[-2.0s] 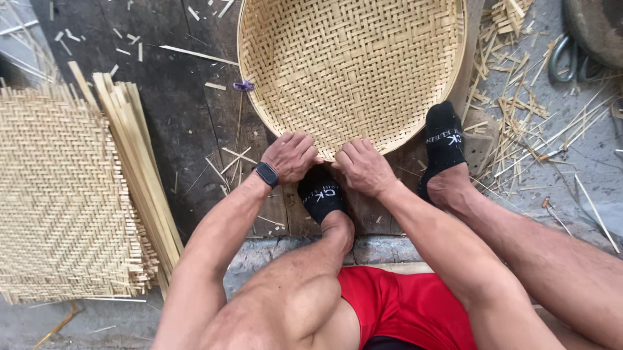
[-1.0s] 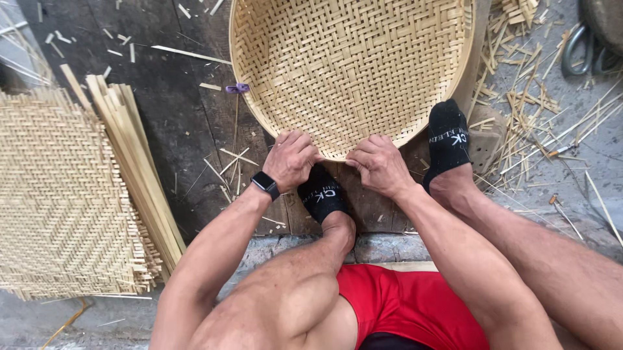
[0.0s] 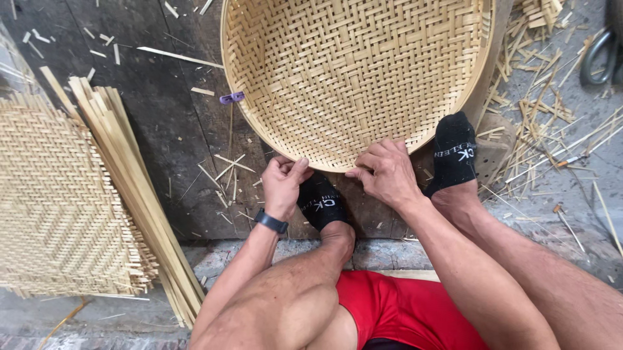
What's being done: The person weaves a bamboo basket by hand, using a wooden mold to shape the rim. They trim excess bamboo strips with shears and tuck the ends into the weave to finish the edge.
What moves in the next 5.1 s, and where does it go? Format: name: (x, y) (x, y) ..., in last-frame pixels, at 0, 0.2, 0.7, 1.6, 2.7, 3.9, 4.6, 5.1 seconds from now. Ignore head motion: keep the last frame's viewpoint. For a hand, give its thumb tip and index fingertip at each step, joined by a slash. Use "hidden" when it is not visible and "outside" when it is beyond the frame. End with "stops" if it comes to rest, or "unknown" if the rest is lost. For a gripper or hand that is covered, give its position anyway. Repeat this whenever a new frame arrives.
round woven bamboo basket: (356, 63) (358, 61) (357, 64) (358, 64) (358, 65) (356, 63) (359, 51) (354, 49)
small purple clip: (232, 98) (232, 98) (232, 98) (232, 98) (232, 98) (232, 98) (232, 98) (214, 36)
left hand: (303, 159)/(296, 158) (303, 159)/(297, 156) (322, 172)/(316, 163) (320, 167)/(315, 163) (321, 169)/(316, 167) (308, 162)/(294, 154) (311, 146)/(306, 147) (302, 142)/(300, 143)
right hand: (348, 175)/(357, 166) (344, 177)/(342, 162) (337, 175)/(338, 168) (339, 173)/(334, 163) (359, 175)/(350, 165) (347, 177)/(346, 168) (347, 170)/(353, 151) (346, 162)/(355, 153)

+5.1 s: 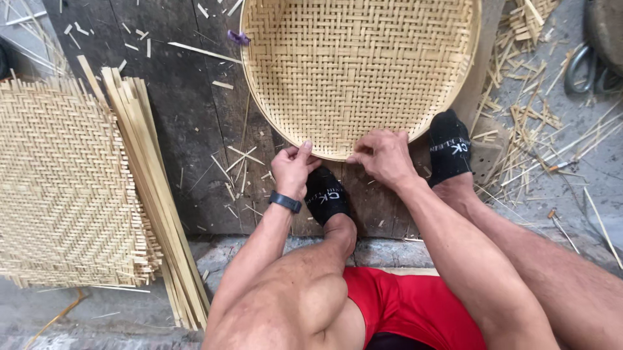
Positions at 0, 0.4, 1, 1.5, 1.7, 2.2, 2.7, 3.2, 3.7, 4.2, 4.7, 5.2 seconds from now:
round woven bamboo basket: (360, 58) (356, 51) (353, 41) (354, 50) (354, 50) (338, 22) (351, 35) (362, 46) (361, 72) (354, 79) (346, 79) (348, 74)
small purple clip: (238, 38) outside outside outside outside outside outside outside outside outside outside outside
left hand: (308, 144)/(306, 146) (297, 135)/(293, 137) (317, 134)/(318, 136) (234, 132)/(221, 112) (198, 163)/(180, 147) (353, 136)/(359, 130) (356, 143)/(342, 142) (276, 96)/(252, 94) (280, 98)/(260, 101) (252, 46)/(256, 57) (330, 109)/(321, 100) (384, 180)/(379, 168)
right hand: (350, 160)/(359, 153) (390, 132)/(395, 132) (375, 136)/(377, 139) outside (620, 111)/outside (403, 124)/(403, 101) (390, 137)/(395, 128) (469, 30)/(490, 21) (455, 45)/(468, 69) (457, 41)/(464, 39) (452, 96)/(453, 93) (444, 123)/(459, 108)

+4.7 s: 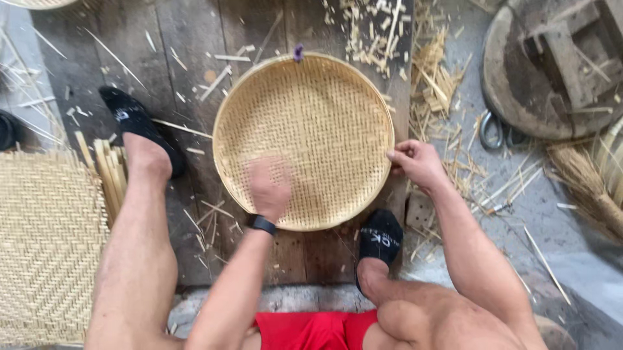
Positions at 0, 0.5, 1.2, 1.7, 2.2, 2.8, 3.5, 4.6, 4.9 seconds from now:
round woven bamboo basket: (304, 142) (301, 139) (299, 133) (302, 127) (289, 138) (310, 125) (311, 125) (294, 109) (292, 116)
small purple clip: (298, 52) (298, 52) (298, 52) (298, 52) hidden hidden hidden (401, 179) hidden
left hand: (287, 168)/(278, 161) (341, 228)/(336, 217) (328, 221)/(317, 220) (328, 216)/(317, 215) (342, 217)/(337, 199) (320, 216)/(315, 211) (312, 219)/(302, 212) (286, 206)/(291, 190) (313, 205)/(308, 202)
right hand: (390, 154)/(392, 151) (382, 177)/(393, 164) (352, 213)/(357, 203) (351, 212)/(356, 200) (371, 160)/(371, 140) (349, 196)/(342, 188) (337, 218)/(344, 204) (379, 172)/(383, 166) (357, 190)/(362, 178)

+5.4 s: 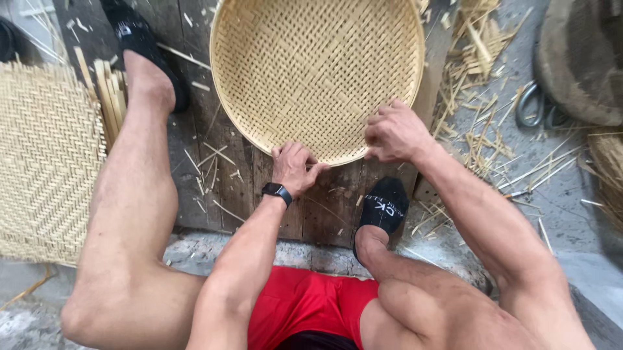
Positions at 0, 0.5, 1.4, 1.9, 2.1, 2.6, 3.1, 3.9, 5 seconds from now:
round woven bamboo basket: (317, 66) (332, 63) (351, 87) (352, 85) (352, 84) (356, 80) (351, 76) (347, 79) (346, 91)
left hand: (325, 166)/(312, 164) (338, 166)/(323, 160) (253, 92)/(253, 95) (249, 91)/(258, 102) (259, 110)/(260, 111) (265, 113)/(267, 120) (286, 157)/(276, 147) (254, 84)/(232, 69) (265, 112)/(252, 107)
right hand: (367, 162)/(373, 144) (364, 163)/(370, 148) (436, 106)/(449, 109) (439, 104)/(449, 102) (435, 119)/(443, 112) (451, 107)/(455, 98) (425, 121)/(432, 116) (418, 133)/(423, 130) (432, 121)/(442, 111)

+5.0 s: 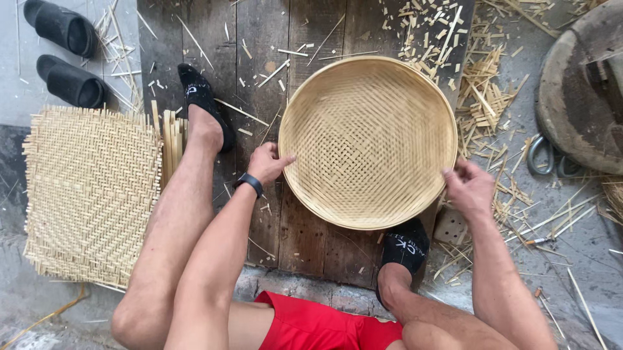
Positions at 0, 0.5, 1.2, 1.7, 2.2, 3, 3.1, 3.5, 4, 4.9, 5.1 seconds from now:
round woven bamboo basket: (368, 142) (366, 141) (332, 92) outside outside outside outside outside outside hidden hidden
round woven bamboo basket: hidden hidden outside outside outside (360, 138) (360, 138) (360, 138) (360, 138) (361, 145) (365, 149)
thin bamboo rim hoop: hidden hidden outside outside outside outside outside outside (366, 159) (378, 160) (370, 155)
left hand: (296, 157)/(284, 153) (295, 151)/(281, 152) (246, 115)/(249, 121) outside/(219, 3) outside (181, 77)/(223, 97) (193, 83)/(225, 101) (335, 178)/(336, 167) (276, 90)/(284, 81) (297, 91)/(294, 78) (314, 84)/(314, 72)
right hand: (448, 170)/(456, 161) (443, 158)/(455, 165) (448, 169)/(440, 173) (437, 178)/(437, 181) (429, 192)/(431, 193) outside outside outside (475, 157)/(503, 142) (466, 113)/(470, 111) (457, 117)/(462, 113)

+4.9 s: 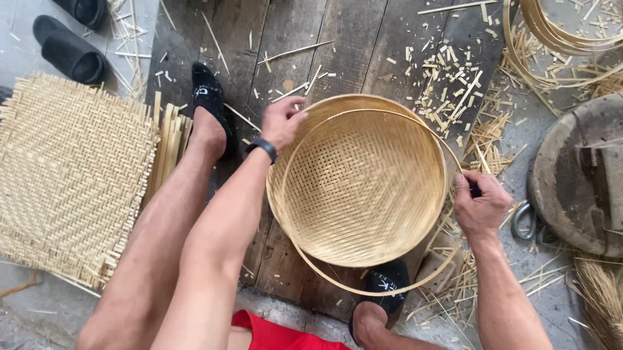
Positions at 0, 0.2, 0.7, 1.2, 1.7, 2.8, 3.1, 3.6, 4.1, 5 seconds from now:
round woven bamboo basket: (356, 180) (359, 185) (360, 186) (362, 188) (359, 187) (349, 172) (350, 166) (352, 167) (353, 167) (362, 161)
small purple clip: hidden hidden hidden (428, 119) hidden (362, 92) (362, 92) hidden hidden hidden
thin bamboo rim hoop: (372, 201) (365, 195) (361, 191) (361, 192) (356, 187) (348, 181) (349, 175) (349, 175) (349, 174) (358, 168)
left hand: (304, 115)/(303, 102) (322, 112)/(324, 101) (321, 112)/(327, 103) (326, 111)/(333, 103) (328, 114)/(336, 105) (295, 253)/(295, 237) (301, 248)/(294, 237) (302, 242)/(293, 237) (302, 246)/(290, 234) (311, 237)/(303, 232)
right hand: (461, 174)/(463, 174) (451, 176)/(456, 172) (445, 184)/(449, 183) (413, 136)/(407, 129) (359, 102)/(355, 102) (357, 261)/(365, 255) (360, 262)/(364, 256) (358, 258)/(362, 252) (358, 261)/(366, 242) (360, 254)/(361, 247)

